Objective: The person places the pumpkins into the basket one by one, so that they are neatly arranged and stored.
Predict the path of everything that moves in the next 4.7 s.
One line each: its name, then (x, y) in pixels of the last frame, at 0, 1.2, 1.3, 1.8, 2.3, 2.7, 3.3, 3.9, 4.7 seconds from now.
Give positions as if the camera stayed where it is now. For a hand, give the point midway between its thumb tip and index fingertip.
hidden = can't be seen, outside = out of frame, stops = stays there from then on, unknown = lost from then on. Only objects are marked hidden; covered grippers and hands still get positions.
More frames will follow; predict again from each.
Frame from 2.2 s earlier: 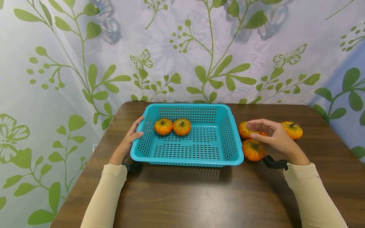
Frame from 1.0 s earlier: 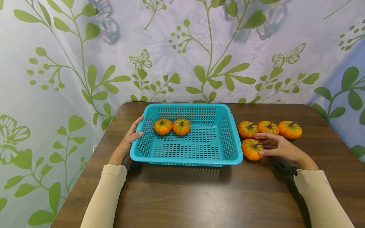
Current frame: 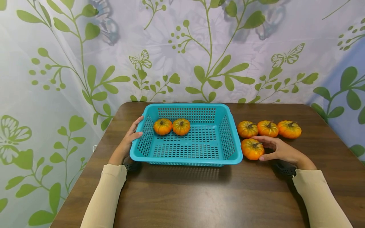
small orange pumpkin: (253, 149) (257, 141) (257, 140) (258, 134) (252, 130) (246, 128) (233, 124) (224, 120) (211, 120)
right hand: (260, 148) (264, 141) (265, 140) (265, 133) (260, 129) (253, 126) (241, 123) (230, 118) (217, 118)

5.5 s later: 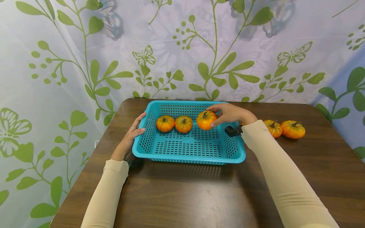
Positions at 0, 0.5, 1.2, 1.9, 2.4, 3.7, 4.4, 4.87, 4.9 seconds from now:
right hand: (211, 118) (209, 119) (208, 123) (208, 124) (209, 123) (220, 113) (242, 110) (256, 110) (257, 110)

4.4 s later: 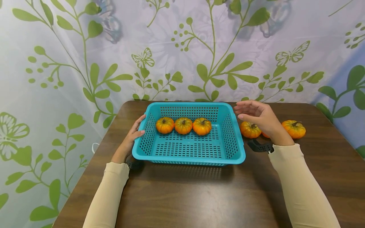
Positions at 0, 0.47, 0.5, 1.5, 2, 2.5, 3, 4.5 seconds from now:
right hand: (241, 111) (255, 110) (256, 111) (304, 113) (312, 123) (305, 125) (302, 128) (307, 127)

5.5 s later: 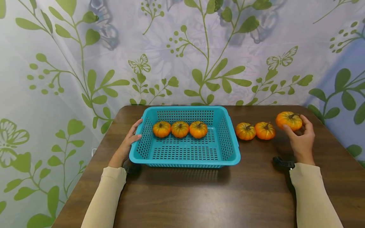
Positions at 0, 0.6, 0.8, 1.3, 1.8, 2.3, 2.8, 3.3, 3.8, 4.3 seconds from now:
small orange pumpkin: (289, 121) (282, 117) (278, 116) (269, 115) (259, 115) (250, 117) (243, 119) (235, 120) (225, 122) (215, 124)
right hand: (296, 120) (289, 116) (286, 115) (277, 113) (265, 113) (257, 116) (249, 118) (241, 118) (231, 122) (220, 122)

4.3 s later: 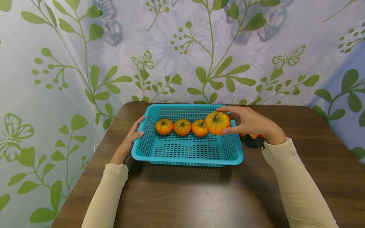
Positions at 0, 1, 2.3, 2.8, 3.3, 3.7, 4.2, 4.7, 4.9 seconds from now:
small orange pumpkin: (218, 123) (199, 128) (182, 134) (176, 139) (171, 144) (165, 145) (163, 144) stops
right hand: (224, 121) (204, 125) (186, 131) (180, 137) (175, 141) (169, 141) (167, 141) stops

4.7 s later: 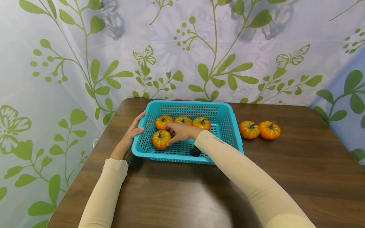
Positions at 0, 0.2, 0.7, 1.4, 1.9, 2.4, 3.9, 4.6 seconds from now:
right hand: (167, 137) (166, 137) (166, 137) (172, 129) (174, 117) (180, 112) (221, 116) (236, 119)

